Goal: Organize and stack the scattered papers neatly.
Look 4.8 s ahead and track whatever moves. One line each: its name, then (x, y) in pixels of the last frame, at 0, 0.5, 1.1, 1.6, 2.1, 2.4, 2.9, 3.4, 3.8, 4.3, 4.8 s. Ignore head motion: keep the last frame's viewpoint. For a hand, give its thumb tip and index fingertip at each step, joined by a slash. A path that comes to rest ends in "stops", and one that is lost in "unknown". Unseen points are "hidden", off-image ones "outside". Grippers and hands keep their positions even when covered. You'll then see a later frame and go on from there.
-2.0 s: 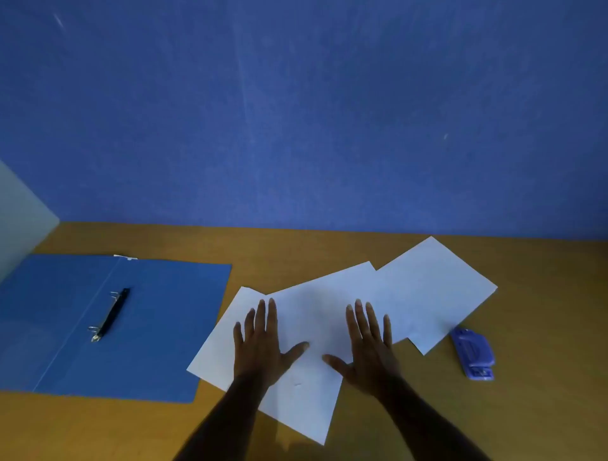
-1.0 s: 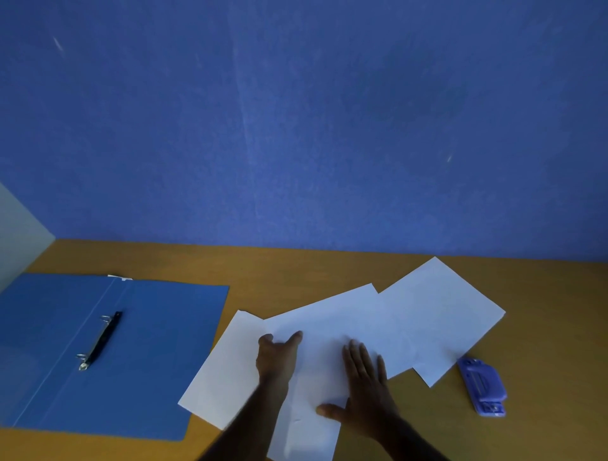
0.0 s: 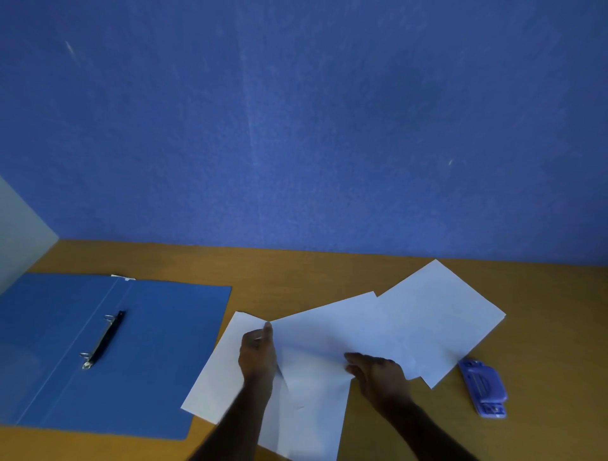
white paper sheet: (340, 339) (330, 310) (306, 307) (277, 302) (277, 303) (276, 309) (276, 324) (285, 387) hidden hidden hidden
white paper sheet: (280, 397) (280, 397) (280, 397) (280, 397) (286, 400) (327, 385) (379, 297) (326, 321) (324, 326) (314, 320) (310, 319)
left hand: (268, 324)/(267, 332) (304, 319)/(296, 298) (269, 301)/(269, 305) (242, 302)/(240, 311) (244, 305)/(241, 314) (243, 307)/(242, 313) (245, 319)/(243, 326) (286, 326)/(284, 321) (291, 312)/(286, 306) (279, 306)/(276, 308) (276, 305)/(274, 314)
right hand: (346, 385)/(344, 368) (364, 311)/(356, 304) (368, 308)/(369, 302) (316, 367)/(335, 335) (321, 364)/(331, 342) (361, 345)/(359, 343) (431, 327)/(431, 322) (373, 339)/(372, 335) (370, 345)/(371, 339) (422, 373)/(431, 332) (431, 361)/(421, 335)

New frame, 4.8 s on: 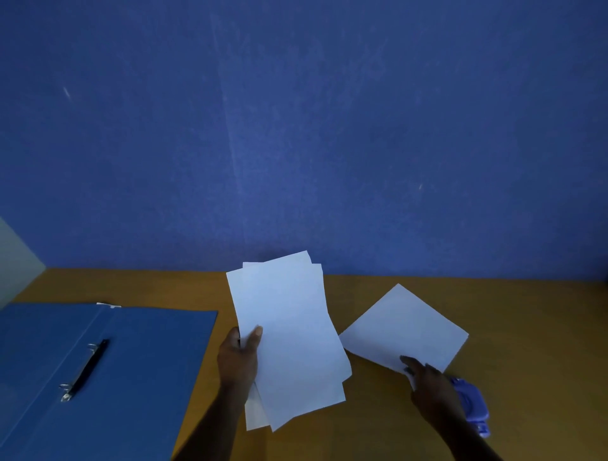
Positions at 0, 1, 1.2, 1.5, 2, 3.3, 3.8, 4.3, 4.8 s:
white paper sheet: (290, 340) (285, 338) (268, 294) (303, 259) hidden hidden hidden hidden hidden
white paper sheet: (406, 333) (352, 329) (334, 328) (334, 351) (317, 316) (323, 320) (325, 325) (326, 325) (341, 367)
left hand: (259, 328)/(257, 337) (277, 317)/(278, 306) (280, 316)/(282, 304) (284, 314)/(290, 307) (286, 299)/(278, 284) (299, 292)/(285, 275) (294, 307)/(286, 289) (296, 329)/(288, 311) (307, 347)/(300, 331)
right hand: (414, 381)/(404, 354) (370, 280)/(368, 267) (375, 278)/(371, 265) (365, 284)/(366, 268) (356, 281)/(357, 271) (364, 287)/(394, 251) (366, 303)/(362, 293) (354, 332)/(357, 321) (367, 354)/(367, 345)

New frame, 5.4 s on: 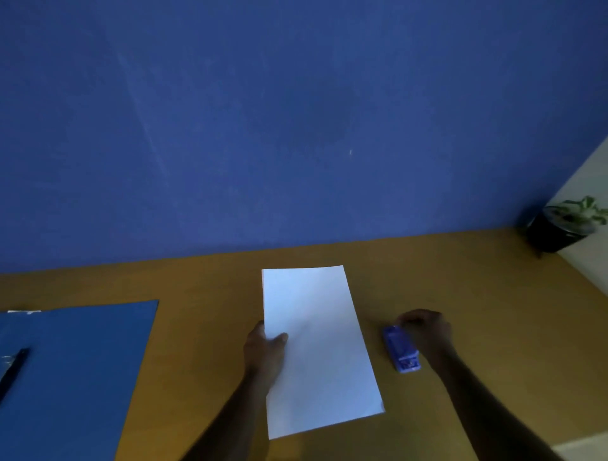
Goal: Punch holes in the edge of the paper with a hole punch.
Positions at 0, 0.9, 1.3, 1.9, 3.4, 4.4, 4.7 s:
white paper sheet: (316, 347) (350, 359) (358, 361) (364, 361) stops
left hand: (286, 332)/(271, 322) (323, 346)/(308, 339) (330, 347)/(317, 339) (338, 347)/(323, 339) (336, 348)/(320, 340) (334, 348)/(315, 342) (332, 348)/(313, 341)
right hand: (400, 324)/(397, 323) (410, 341)/(412, 343) (409, 340)/(411, 343) (410, 341)/(411, 343) (414, 309)/(418, 328) (408, 313)/(423, 310) (408, 313)/(422, 311)

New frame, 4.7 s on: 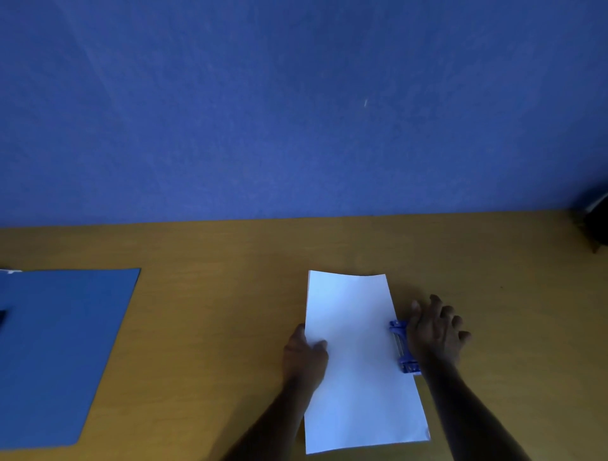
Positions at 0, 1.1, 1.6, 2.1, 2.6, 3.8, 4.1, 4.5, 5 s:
white paper sheet: hidden hidden hidden hidden (340, 288) (337, 348) (344, 352) (341, 351) (357, 328)
white paper sheet: (357, 357) (332, 350) (312, 330) (324, 323) hidden hidden hidden hidden hidden
left hand: (323, 339)/(304, 327) (302, 335)/(287, 322) (280, 318)/(268, 301) (303, 284)/(274, 273) (303, 284)/(309, 300) (281, 339)/(278, 351) (293, 340)/(289, 341) (289, 337)/(277, 332) (209, 326)/(202, 321)
right hand: (417, 308)/(435, 306) (387, 314)/(408, 309) (352, 311)/(355, 313) (335, 291)/(337, 301) (305, 318)/(308, 304) (370, 354)/(367, 341) (385, 358)/(378, 343) (381, 353)/(381, 341) (273, 328)/(282, 321)

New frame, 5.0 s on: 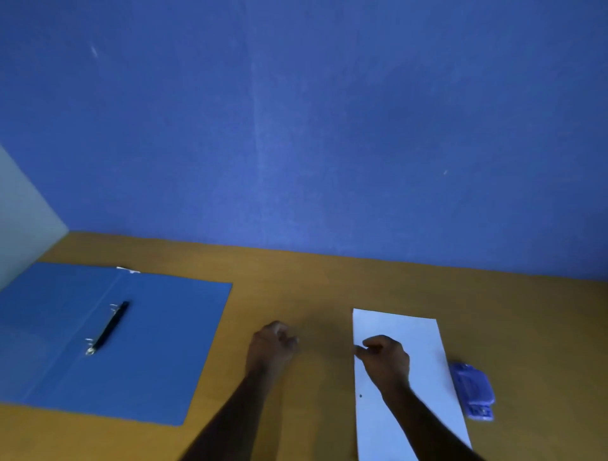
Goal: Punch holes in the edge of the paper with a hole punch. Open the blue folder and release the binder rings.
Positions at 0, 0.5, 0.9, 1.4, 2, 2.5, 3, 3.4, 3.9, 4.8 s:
blue ring binder folder: (95, 335) (95, 335) (95, 335) (88, 340) (150, 343) (230, 355) (270, 369) stops
left hand: (297, 339)/(290, 335) (173, 314)/(166, 309) (122, 312)/(101, 309) (126, 299)/(110, 303) (176, 294)/(167, 326) (261, 312)/(240, 337) (302, 326)/(287, 346) (293, 323)/(284, 345) (286, 408)/(280, 328) (283, 406)/(281, 325)
right hand: (354, 349)/(361, 345) (243, 348)/(248, 344) (196, 332)/(203, 335) (189, 329)/(195, 332) (265, 332)/(266, 337) (352, 353)/(346, 347) (392, 369)/(391, 370) (380, 362)/(386, 352) (291, 391)/(310, 315) (285, 397)/(295, 316)

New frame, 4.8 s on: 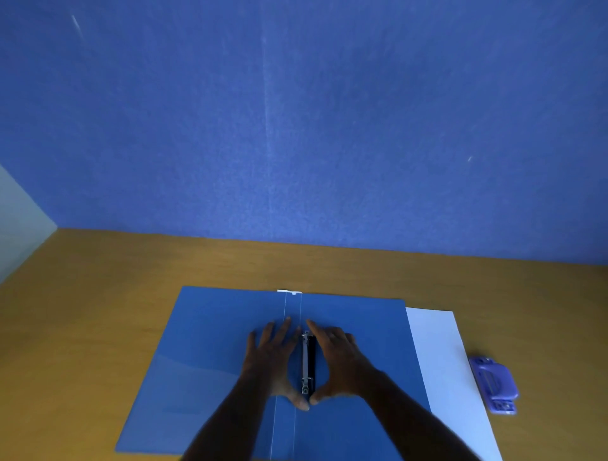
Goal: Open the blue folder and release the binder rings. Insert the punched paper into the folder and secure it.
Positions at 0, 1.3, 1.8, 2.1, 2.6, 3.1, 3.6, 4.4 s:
left hand: (304, 411)/(297, 325) (302, 414)/(292, 323) (303, 388)/(304, 332) (305, 385)/(305, 335) (304, 382)/(304, 332) (301, 380)/(301, 329) (324, 373)/(303, 315) (382, 426)/(385, 365)
right hand: (308, 402)/(312, 316) (306, 390)/(314, 316) (303, 385)/(305, 329) (307, 383)/(308, 330) (310, 381)/(310, 329) (312, 381)/(312, 330) (346, 349)/(370, 323) (409, 340)/(457, 315)

